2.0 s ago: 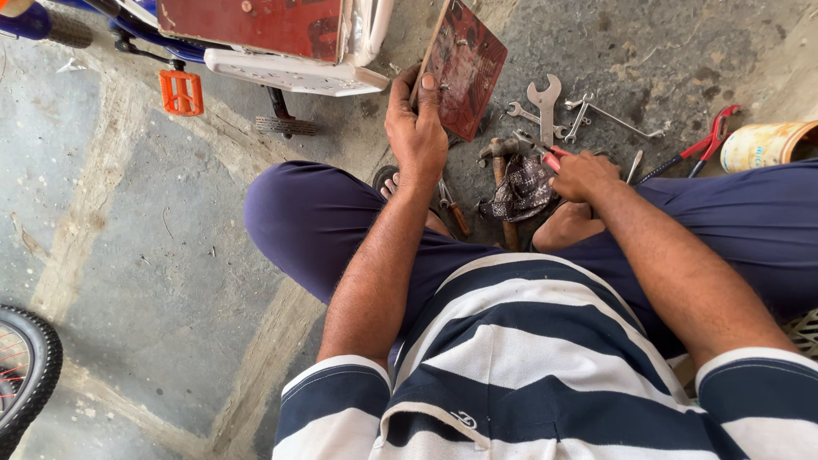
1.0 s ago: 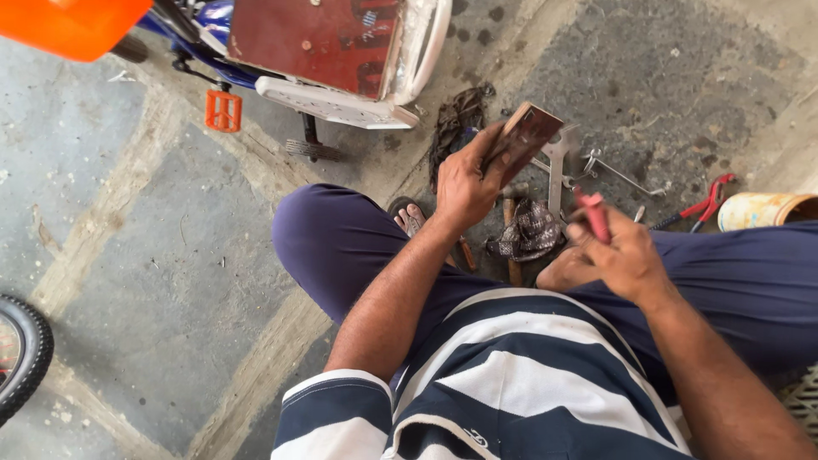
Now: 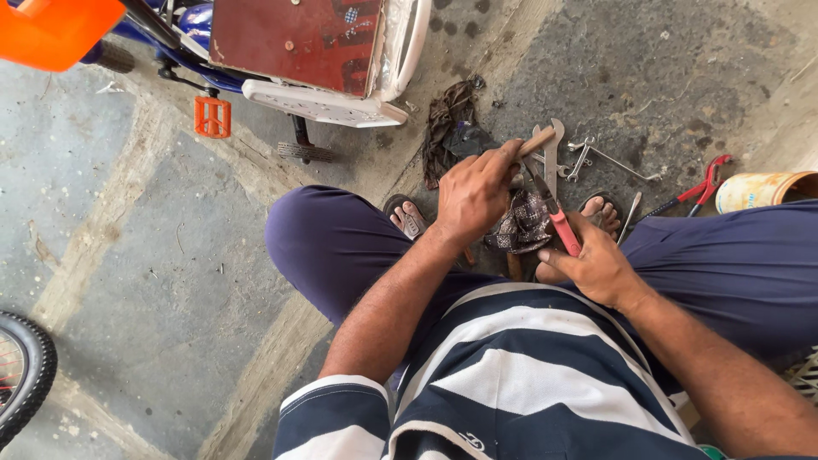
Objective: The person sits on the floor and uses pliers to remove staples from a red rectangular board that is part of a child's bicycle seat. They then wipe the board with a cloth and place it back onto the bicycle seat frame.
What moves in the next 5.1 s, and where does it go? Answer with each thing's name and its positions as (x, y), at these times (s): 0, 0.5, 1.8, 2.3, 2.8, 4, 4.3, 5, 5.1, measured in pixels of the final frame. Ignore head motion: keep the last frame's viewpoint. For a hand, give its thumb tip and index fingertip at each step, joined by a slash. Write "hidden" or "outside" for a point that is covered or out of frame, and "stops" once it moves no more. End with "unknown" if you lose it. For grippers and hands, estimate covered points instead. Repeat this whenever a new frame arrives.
small red rectangular wooden board: (532, 147) (544, 169) (529, 159) (473, 121) (478, 117) (514, 137) (512, 139) (528, 149) (530, 153)
combination pliers with pink-red handles: (553, 211) (548, 210) (547, 223) (548, 184) (543, 194) (596, 164) (568, 184) (576, 203) (574, 204)
left hand: (511, 173)/(515, 138) (520, 170)/(518, 142) (497, 149)/(488, 130) (461, 129)/(444, 113) (464, 125)/(447, 103) (499, 137)/(490, 125) (506, 150)/(500, 132) (500, 172)/(517, 144) (505, 173)/(517, 147)
right hand: (542, 254)/(549, 216) (534, 244)/(542, 214) (540, 255)/(546, 219) (550, 213)/(571, 205) (539, 211)/(539, 211) (589, 200)/(593, 185) (566, 218)/(582, 217) (566, 238)/(584, 218) (564, 246)/(580, 208)

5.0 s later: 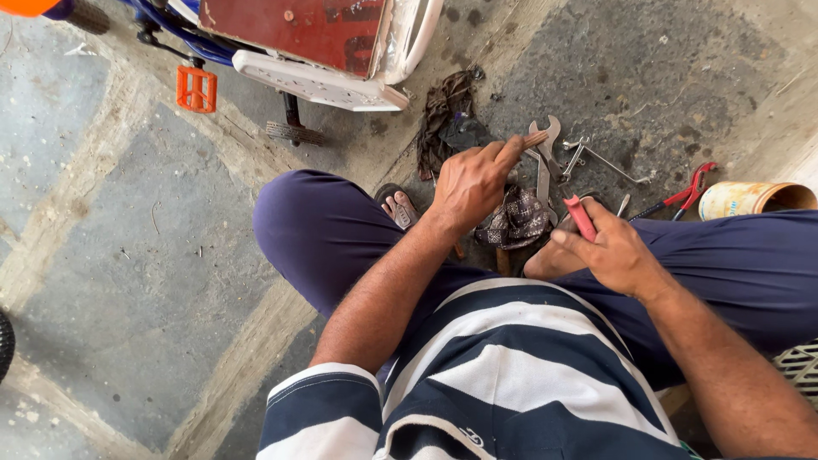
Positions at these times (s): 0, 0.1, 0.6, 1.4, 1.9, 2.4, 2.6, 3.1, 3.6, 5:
small red rectangular wooden board: (528, 143) (529, 147) (525, 161) (535, 144) (554, 133) (536, 140) (534, 132) (539, 121) (550, 127) (537, 134)
combination pliers with pink-red handles: (570, 201) (568, 201) (586, 206) (567, 202) (562, 209) (557, 195) (580, 186) (550, 198) (555, 203) (550, 193)
left hand: (498, 165)/(517, 137) (503, 166)/(517, 141) (510, 149)/(502, 132) (512, 162)/(516, 139) (519, 158)/(524, 133) (504, 133)/(500, 115) (503, 138)/(497, 112) (508, 143)/(513, 113) (516, 150)/(530, 122) (513, 146)/(515, 116)
right hand: (559, 235)/(577, 216) (556, 243)/(574, 205) (573, 241)/(589, 224) (598, 222)/(566, 235) (569, 257)/(546, 236) (542, 242)/(552, 204) (565, 249)/(569, 221) (571, 239)/(547, 239) (577, 237)/(545, 225) (557, 232)/(543, 226)

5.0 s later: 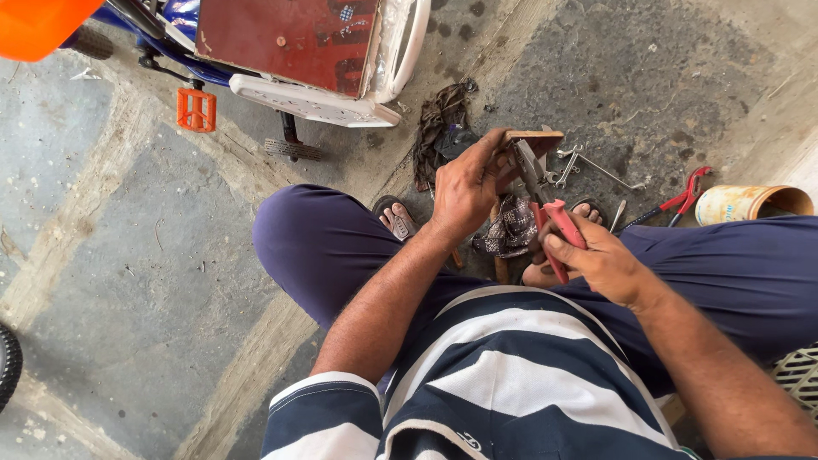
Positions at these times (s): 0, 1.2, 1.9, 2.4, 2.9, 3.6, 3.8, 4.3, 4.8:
small red rectangular wooden board: (527, 146) (497, 150) (481, 139) (484, 139) (492, 138) (496, 141) (504, 144) (531, 190) (514, 151)
combination pliers with pink-red handles: (543, 202) (569, 199) (531, 184) (534, 192) (579, 158) (549, 186) (550, 192) (558, 206) (564, 206)
left hand: (504, 158)/(504, 129) (472, 137)/(462, 112) (463, 131)/(450, 110) (465, 132)/(453, 110) (479, 133)/(471, 111) (491, 154)/(492, 126) (488, 159)/(498, 129) (515, 170)/(515, 145) (492, 179)/(512, 140)
right hand: (551, 240)/(538, 235) (562, 234)/(583, 200) (546, 203)/(552, 193) (547, 203)/(556, 198) (574, 200)/(581, 174) (553, 226)/(566, 196) (548, 232)/(568, 197) (554, 242)/(565, 213) (563, 238)/(586, 214)

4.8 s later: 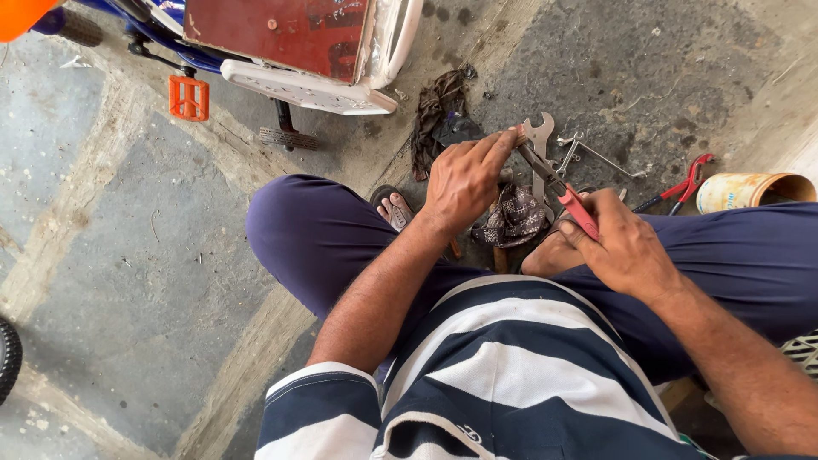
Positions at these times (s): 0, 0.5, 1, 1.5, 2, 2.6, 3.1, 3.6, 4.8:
small red rectangular wooden board: (514, 137) (519, 176) (473, 129) (479, 126) (513, 141) (516, 145) (520, 144) (542, 109) (530, 111)
combination pliers with pink-red handles: (564, 193) (567, 192) (533, 176) (539, 182) (577, 108) (566, 121) (576, 113) (591, 116) (542, 194)
left hand: (491, 167)/(512, 126) (498, 146)/(495, 124) (457, 118)/(444, 98) (461, 115)/(447, 97) (475, 116)/(475, 101) (484, 133)/(480, 108) (485, 126)/(479, 105) (511, 152)/(508, 129) (497, 145)/(498, 120)
right hand: (562, 226)/(587, 201) (565, 215)/(581, 187) (536, 200)/(545, 185) (554, 205)/(561, 189) (568, 143)/(554, 140) (543, 160)/(535, 148) (557, 150)/(548, 142) (570, 135)/(560, 122) (554, 233)/(540, 234)

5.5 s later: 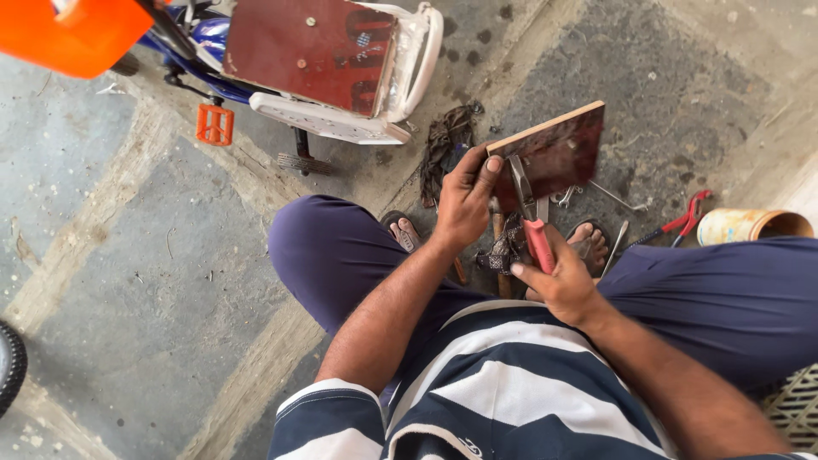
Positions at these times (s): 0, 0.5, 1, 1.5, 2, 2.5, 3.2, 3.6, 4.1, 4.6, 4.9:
small red rectangular wooden board: (547, 155) (535, 151) (522, 144) (536, 146) (546, 152) (529, 150) (484, 142) (490, 142) (512, 136) (530, 141) (540, 137)
combination pliers with pink-red handles: (532, 218) (534, 223) (534, 220) (543, 217) (540, 228) (532, 229) (540, 206) (546, 211) (588, 174) (523, 214) (527, 212)
left hand: (494, 158)/(502, 144) (485, 153)/(489, 136) (483, 153)/(482, 133) (501, 170)/(504, 144) (511, 177)/(514, 152) (475, 149)/(476, 130) (454, 143)/(443, 129) (459, 144)/(448, 130) (480, 156)/(474, 130) (490, 168)/(494, 139) (492, 165)/(501, 138)
right hand: (516, 270)/(520, 236) (532, 264)/(539, 252) (552, 254)/(531, 248) (562, 250)/(541, 241) (535, 270)/(533, 264) (521, 262)/(533, 229) (543, 232)/(552, 216) (556, 224)/(567, 219) (589, 218)/(572, 212) (547, 249)/(516, 246) (554, 247)/(519, 234)

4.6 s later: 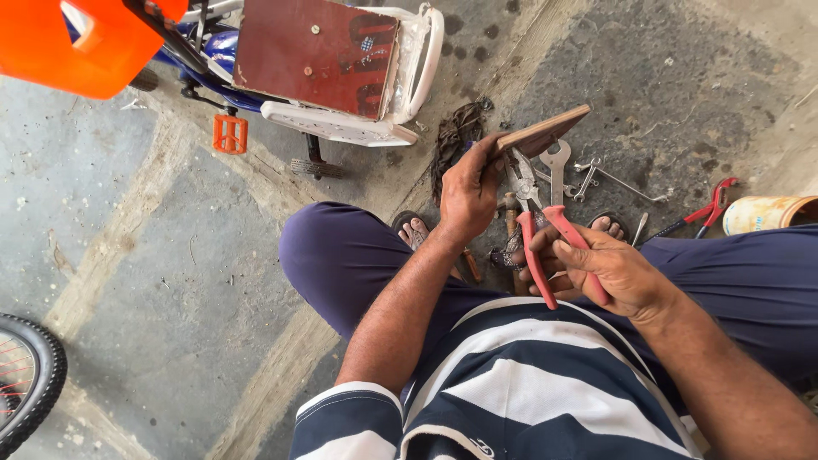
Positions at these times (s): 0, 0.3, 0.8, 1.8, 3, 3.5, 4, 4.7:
small red rectangular wooden board: (539, 134) (549, 130) (543, 117) (530, 124) (550, 134) (551, 134) (554, 132) (498, 127)
combination pliers with pink-red handles: (534, 208) (538, 207) (522, 203) (539, 205) (532, 218) (534, 219) (538, 219) (550, 200)
left hand: (499, 164)/(502, 133) (501, 161)/(509, 132) (493, 153)/(495, 125) (490, 155)/(481, 128) (505, 166)/(508, 140) (503, 164)/(509, 138) (494, 158)/(495, 136) (468, 147)/(455, 127)
right hand: (560, 243)/(528, 241) (567, 241)/(531, 229) (517, 261)/(511, 240) (537, 247)/(541, 229) (544, 266)/(517, 240) (540, 273)/(523, 247) (556, 266)/(525, 247) (545, 227)/(563, 222)

